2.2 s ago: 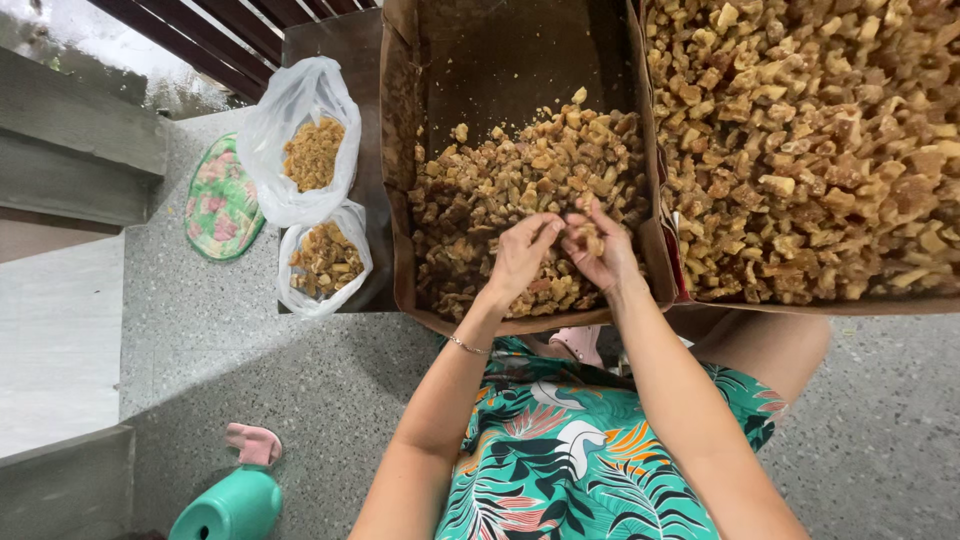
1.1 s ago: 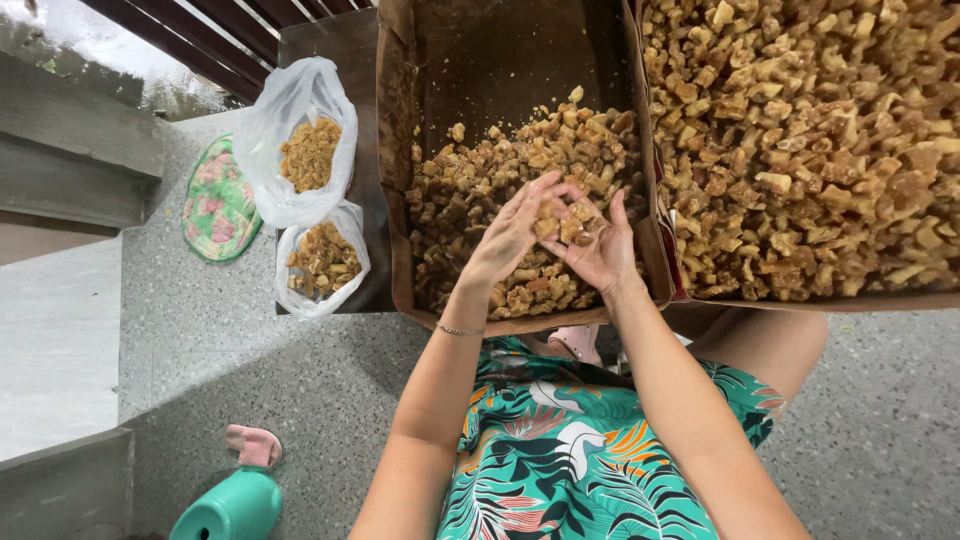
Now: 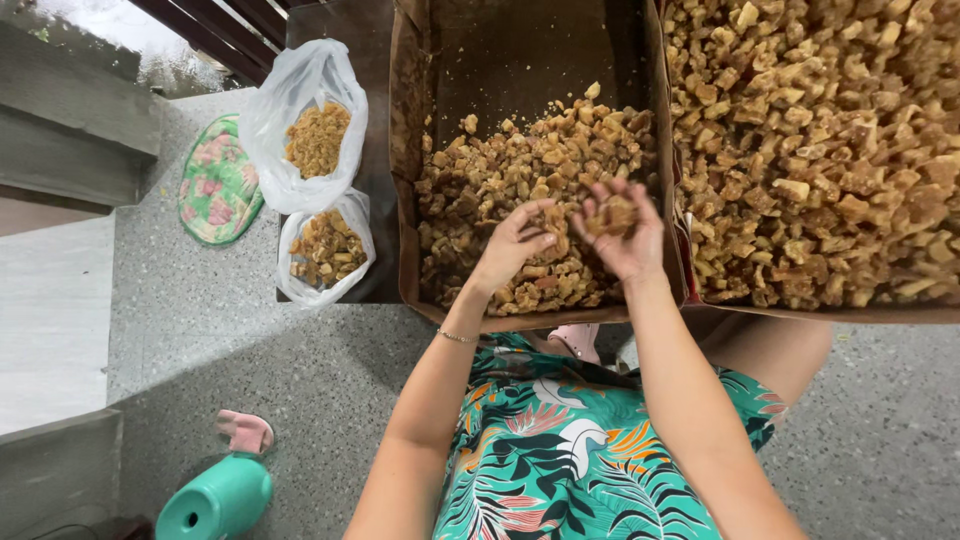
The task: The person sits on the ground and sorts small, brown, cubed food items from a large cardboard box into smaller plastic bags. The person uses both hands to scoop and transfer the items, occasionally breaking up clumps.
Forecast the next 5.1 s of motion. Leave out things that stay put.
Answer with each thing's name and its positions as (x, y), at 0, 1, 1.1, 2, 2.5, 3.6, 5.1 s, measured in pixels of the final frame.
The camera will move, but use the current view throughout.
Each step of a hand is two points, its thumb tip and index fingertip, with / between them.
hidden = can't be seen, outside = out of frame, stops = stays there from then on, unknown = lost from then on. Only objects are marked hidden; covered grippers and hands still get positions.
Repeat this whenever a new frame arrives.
handful of brown food cubes: (612, 216) (581, 236) (579, 237) (591, 233) (606, 228) (594, 226) hidden
left hand: (556, 239)/(555, 201) (558, 228)/(562, 217) (554, 220)/(541, 214) (562, 218)/(567, 205) (567, 198)/(591, 177) (581, 215)/(586, 185) (512, 270)/(486, 234)
right hand: (638, 183)/(617, 184) (576, 213)/(569, 204) (580, 213)/(575, 207) (601, 205)/(583, 195) (640, 186)/(599, 185) (641, 189)/(587, 185) outside/(950, 55)

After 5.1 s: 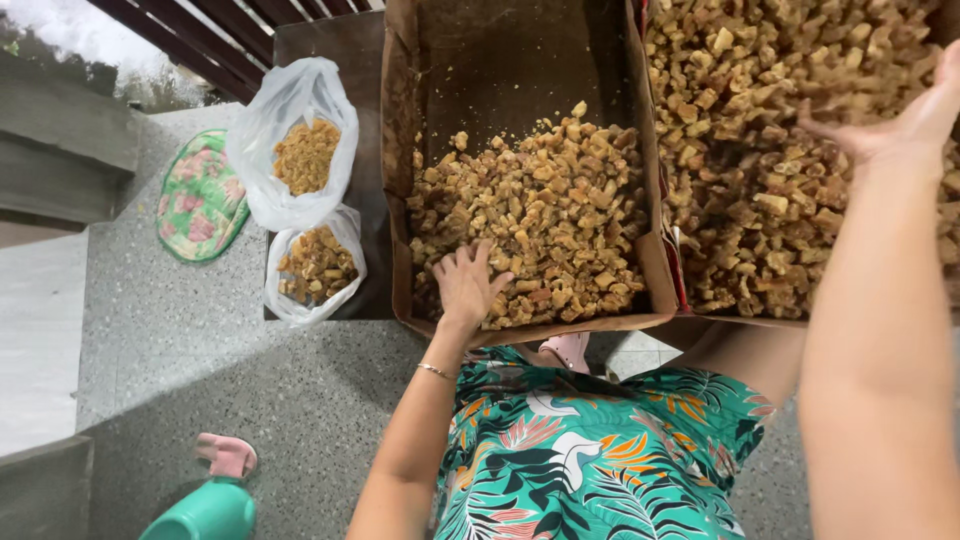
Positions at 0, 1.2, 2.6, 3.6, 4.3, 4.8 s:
handful of brown food cubes: hidden (602, 254) (609, 237) (586, 240) (605, 223) (607, 229)
left hand: (512, 275)/(485, 240) (556, 237)/(568, 201) (539, 211)/(540, 198) (562, 241)/(582, 194) (515, 236)/(523, 202) (532, 259)/(528, 230)
right hand: outside/(931, 69) (631, 202)/(585, 189) (635, 199)/(606, 194) (609, 202)/(572, 205) (637, 199)/(609, 191) (634, 201)/(606, 194)

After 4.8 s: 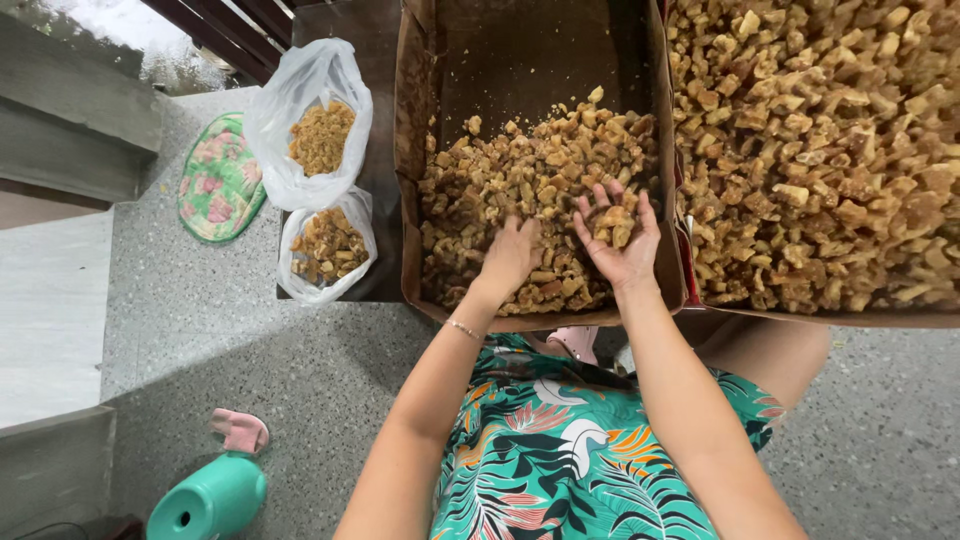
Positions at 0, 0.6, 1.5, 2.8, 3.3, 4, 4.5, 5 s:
left hand: (539, 252)/(535, 222) (556, 221)/(565, 204) (579, 188)/(583, 168) (586, 215)/(593, 179) (552, 265)/(540, 224) (565, 294)/(555, 251) (548, 286)/(549, 260) (557, 221)/(584, 178)
right hand: (643, 194)/(615, 187) (641, 196)/(608, 186) (632, 194)/(591, 180) (638, 195)/(601, 181) (635, 189)/(622, 171) (749, 110)/(738, 103) (627, 198)/(614, 193) (635, 190)/(593, 181)

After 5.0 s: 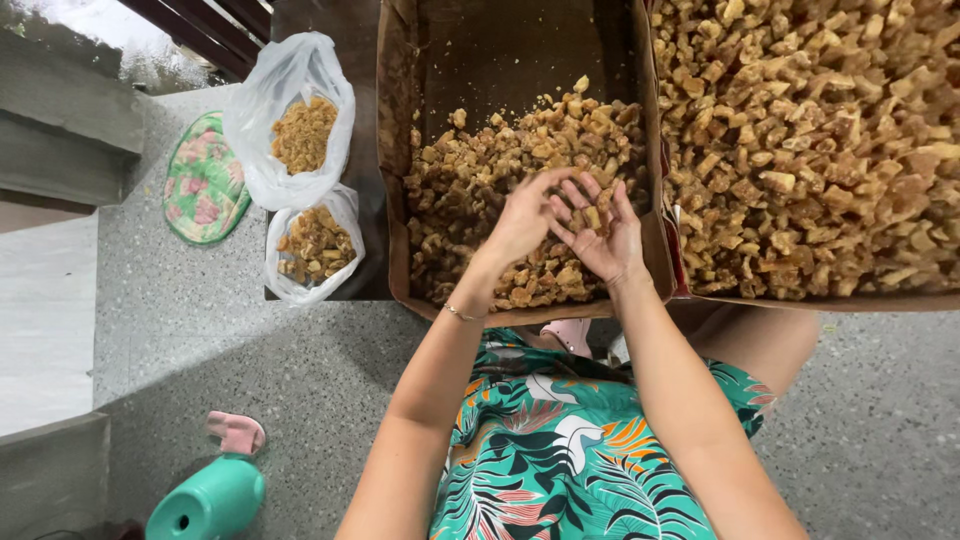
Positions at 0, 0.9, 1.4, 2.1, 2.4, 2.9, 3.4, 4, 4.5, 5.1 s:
handful of brown food cubes: (595, 214) (586, 230) (586, 229) (615, 204) (610, 208) (587, 216) (585, 225) (599, 219) (604, 219) (592, 216)
left hand: (547, 214)/(573, 169) (566, 219)/(579, 157) (564, 197)/(572, 185) (580, 235)/(588, 220) (576, 277)/(589, 269) (554, 217)/(559, 201) (569, 199)/(567, 195) (585, 207)/(582, 192) (610, 233)/(611, 203) (571, 193)/(585, 186)
right hand: (625, 181)/(583, 173) (585, 201)/(569, 192) (590, 198)/(575, 200) (647, 184)/(613, 165) (629, 188)/(623, 172) (622, 186)/(580, 184) (591, 199)/(574, 185) (621, 190)/(596, 184) (635, 184)/(608, 186) (629, 180)/(593, 185)

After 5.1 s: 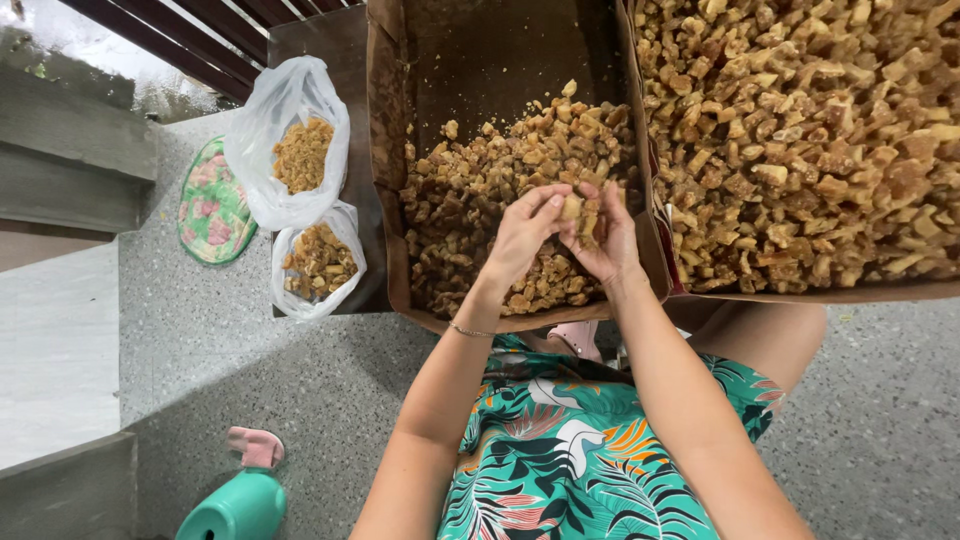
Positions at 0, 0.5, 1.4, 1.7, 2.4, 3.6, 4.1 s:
left hand: (558, 196)/(572, 188) (552, 195)/(557, 184) (561, 205)/(561, 185) (549, 203)/(558, 185) (553, 207)/(552, 184) (555, 215)/(535, 174) (590, 228)/(570, 180)
right hand: (616, 180)/(581, 187) (589, 193)/(569, 193) (570, 205)/(567, 196) (575, 203)/(563, 193) (557, 215)/(552, 209) (820, 111)/(835, 98) (661, 160)/(654, 155)

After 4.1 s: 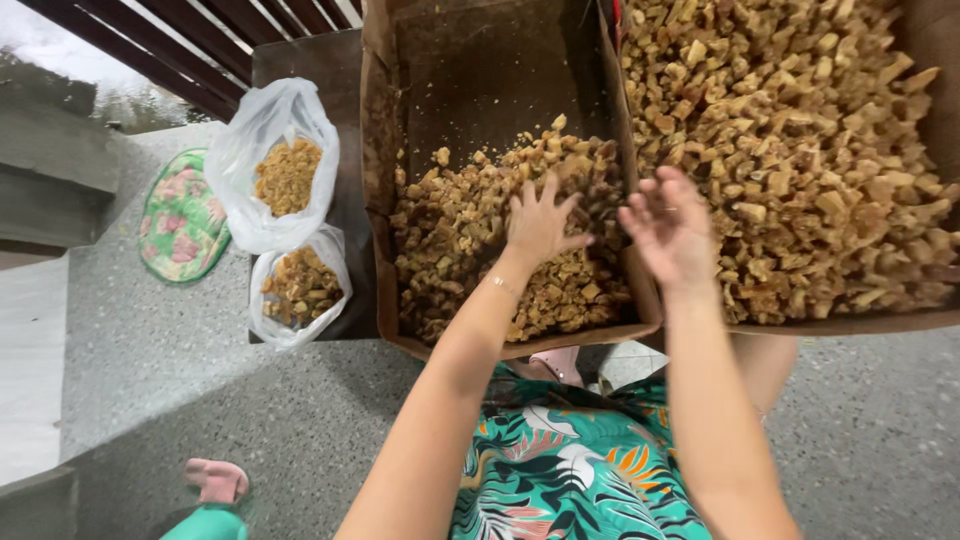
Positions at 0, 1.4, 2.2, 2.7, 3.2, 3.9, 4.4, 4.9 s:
left hand: (591, 244)/(573, 196) (566, 258)/(571, 232) (556, 236)/(560, 218) (566, 219)/(574, 194) (555, 190)/(564, 175) (527, 279)/(532, 246) (547, 227)/(559, 209) (573, 224)/(591, 182)
right hand: (669, 183)/(662, 177) (619, 204)/(571, 202) (572, 224)/(556, 226) (626, 206)/(580, 193) (627, 206)/(577, 194) (624, 208)/(601, 198) (632, 202)/(584, 192) (625, 206)/(585, 195)

